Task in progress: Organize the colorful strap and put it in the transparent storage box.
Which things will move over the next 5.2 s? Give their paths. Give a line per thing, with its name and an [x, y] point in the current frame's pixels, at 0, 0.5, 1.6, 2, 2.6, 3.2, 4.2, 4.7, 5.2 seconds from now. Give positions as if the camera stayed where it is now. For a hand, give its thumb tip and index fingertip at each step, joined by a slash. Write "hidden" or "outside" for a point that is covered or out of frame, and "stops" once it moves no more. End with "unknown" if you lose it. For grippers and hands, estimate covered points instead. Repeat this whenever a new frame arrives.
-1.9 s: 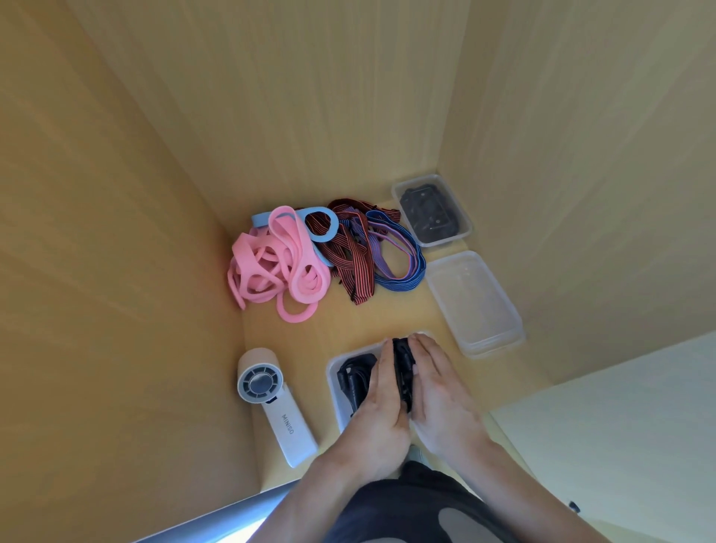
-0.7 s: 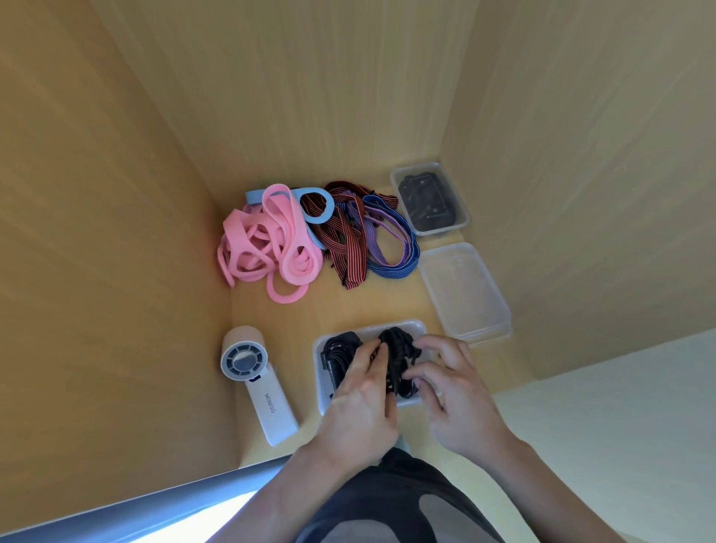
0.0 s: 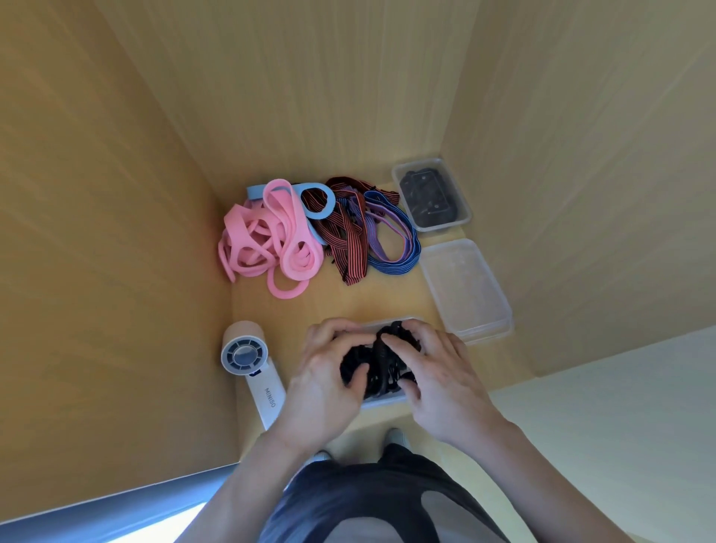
black strap: [393, 356] [388, 355] [394, 361] [394, 356] [389, 348] [402, 344] [415, 342] [408, 343] [399, 354]
clear plastic lid: [465, 287] [465, 287] [465, 287] [465, 287] [465, 287] [465, 287] [465, 282] [449, 281] [369, 297]
left hand: [362, 367]/[374, 336] [366, 382]/[369, 335] [384, 400]/[381, 342] [382, 399]/[380, 362] [380, 382]/[377, 351] [388, 367]/[387, 339] [400, 360]/[389, 319] [397, 352]/[392, 314] [323, 295]/[329, 266]
right hand: [403, 385]/[389, 337] [375, 377]/[375, 343] [410, 372]/[385, 331] [400, 377]/[384, 330] [397, 365]/[384, 329] [438, 329]/[437, 327] [450, 327]/[456, 330] [471, 311]/[475, 315] [438, 332]/[446, 339]

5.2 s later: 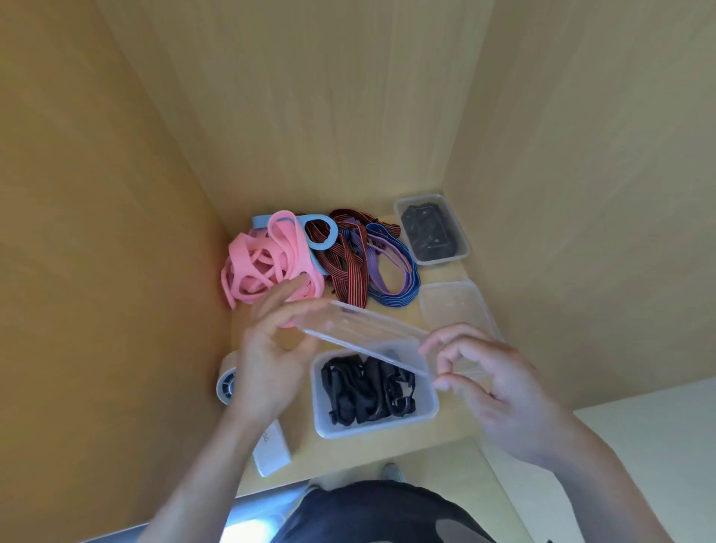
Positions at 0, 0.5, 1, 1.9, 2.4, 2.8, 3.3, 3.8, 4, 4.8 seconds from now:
clear plastic storage box: [374, 389] [374, 389] [374, 389] [374, 389] [374, 389] [374, 389] [370, 382] [368, 375] [363, 366] [353, 349]
clear plastic lid: [367, 334] [373, 351] [370, 381] [377, 382] [375, 378] [376, 377] [370, 379] [367, 371] [361, 360] [350, 332]
left hand: [322, 328]/[328, 300] [327, 357]/[316, 369] [326, 380]/[316, 352] [362, 383]/[342, 339] [367, 381]/[350, 337] [365, 379]/[349, 337] [334, 373]/[324, 332] [325, 394]/[300, 352] [348, 402]/[306, 350] [316, 355]/[317, 338]
right hand: [435, 373]/[443, 380] [441, 334]/[446, 330] [420, 350]/[415, 350] [417, 357]/[403, 328] [391, 353]/[386, 324] [387, 350]/[389, 334] [368, 435]/[369, 356] [367, 418]/[368, 346] [365, 407]/[370, 342] [385, 385]/[359, 320]

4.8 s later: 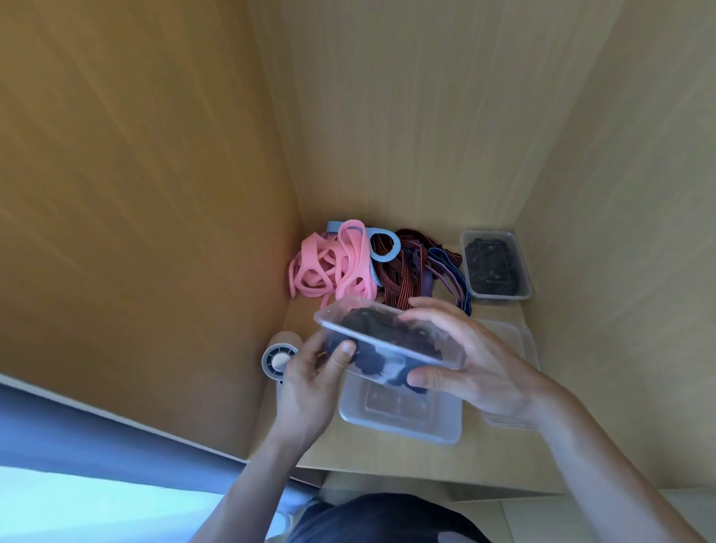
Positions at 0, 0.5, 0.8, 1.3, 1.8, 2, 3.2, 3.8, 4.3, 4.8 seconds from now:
clear plastic storage box: [387, 347] [403, 337] [419, 335] [467, 284] [499, 253] stops
clear plastic lid: [388, 330] [403, 316] [420, 314] [475, 274] [502, 248] stops
left hand: [353, 344]/[357, 332] [366, 316]/[374, 319] [387, 320]/[384, 312] [375, 344]/[376, 320] [370, 383]/[373, 342] [379, 385]/[374, 340] [372, 380]/[386, 346] [378, 378]/[383, 346] [380, 380]/[383, 347] [387, 377]/[388, 344]
right hand: [408, 382]/[398, 322] [433, 360]/[423, 318] [450, 356]/[441, 317] [470, 314]/[485, 284] [477, 275]/[499, 255] [473, 284]/[494, 257] [470, 366]/[493, 337] [451, 353]/[447, 335] [428, 343]/[423, 351] [449, 314]/[448, 303]

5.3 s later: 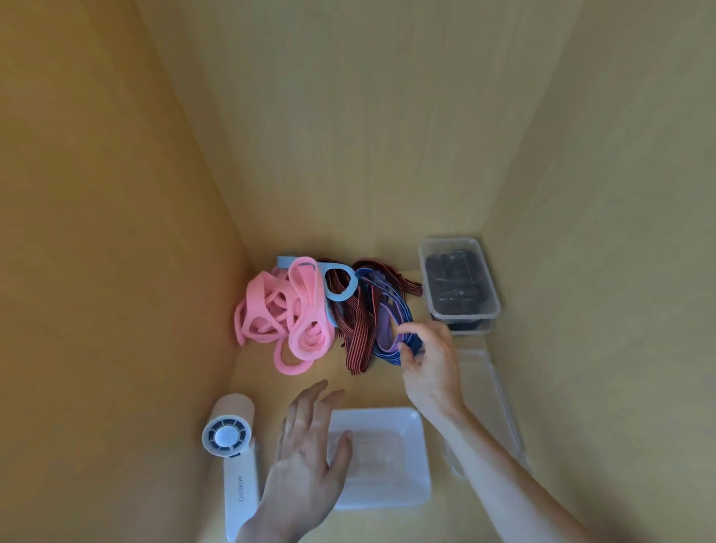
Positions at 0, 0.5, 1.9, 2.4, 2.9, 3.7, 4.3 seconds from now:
blue striped strap: [397, 313] [399, 303] [436, 241] [443, 271] [408, 310] [397, 239] [392, 29]
left hand: [346, 435]/[348, 394] [316, 437]/[326, 395] [415, 353]/[384, 298] [378, 297]/[422, 314] [357, 249]/[372, 249] [408, 107]/[432, 116] outside
right hand: [404, 346]/[396, 328] [420, 320]/[420, 289] [457, 191]/[471, 159] [479, 241]/[493, 213] [453, 378]/[465, 354] [412, 79]/[402, 62] outside

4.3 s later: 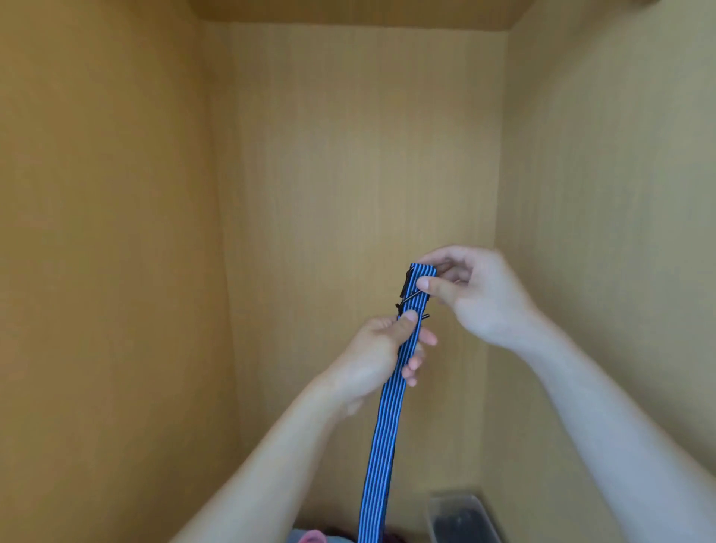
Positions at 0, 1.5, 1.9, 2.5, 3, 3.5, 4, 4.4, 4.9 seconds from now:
blue striped strap: [392, 392] [383, 370] [378, 381] [394, 356] [391, 341] [390, 337] [402, 333] [403, 348] [400, 355]
left hand: [414, 312]/[434, 345] [402, 298]/[423, 288] unknown
right hand: [416, 281]/[414, 270] [391, 309]/[378, 266] [386, 328]/[378, 290] [425, 285]/[422, 255] [421, 286]/[426, 247] [413, 282]/[413, 248] [416, 286]/[423, 240] [405, 287]/[394, 253] [415, 301]/[396, 283]

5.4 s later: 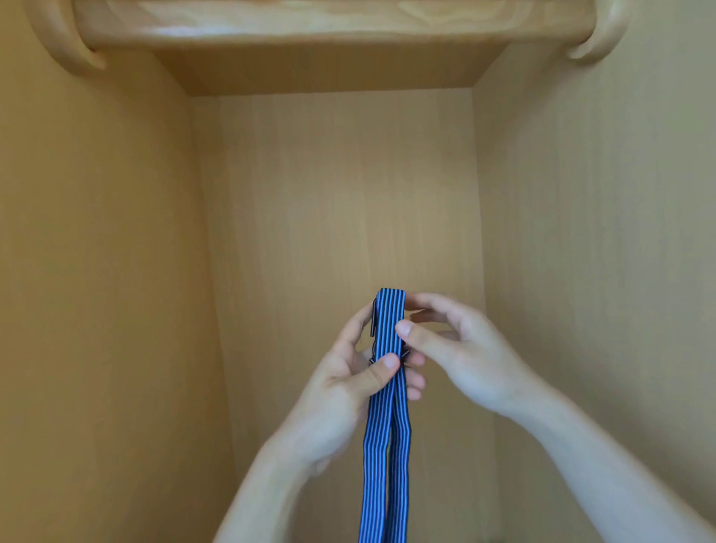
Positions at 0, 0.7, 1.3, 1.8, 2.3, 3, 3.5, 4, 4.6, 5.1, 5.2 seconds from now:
blue striped strap: [387, 397] [392, 406] [387, 410] [388, 414] [390, 413] [399, 382] [389, 386] [380, 388] [392, 353] [406, 362] [417, 385]
left hand: [406, 359]/[397, 306] [400, 363]/[413, 369] [390, 346]/[404, 366] [383, 317]/[419, 339] [409, 348]/[412, 353] [410, 359]/[423, 371] [387, 350]/[413, 347] [397, 363]/[404, 345] [409, 381]/[413, 332] [414, 411]/[417, 367] [422, 429]/[421, 387]
right hand: [395, 326]/[392, 302] [394, 335]/[398, 314] [395, 333]/[386, 301] [399, 338]/[375, 319] [418, 338]/[393, 328] [395, 343]/[394, 304] [393, 358]/[388, 328] [414, 374]/[375, 341] [395, 333]/[382, 313] [397, 380]/[410, 330] [408, 406]/[425, 357]

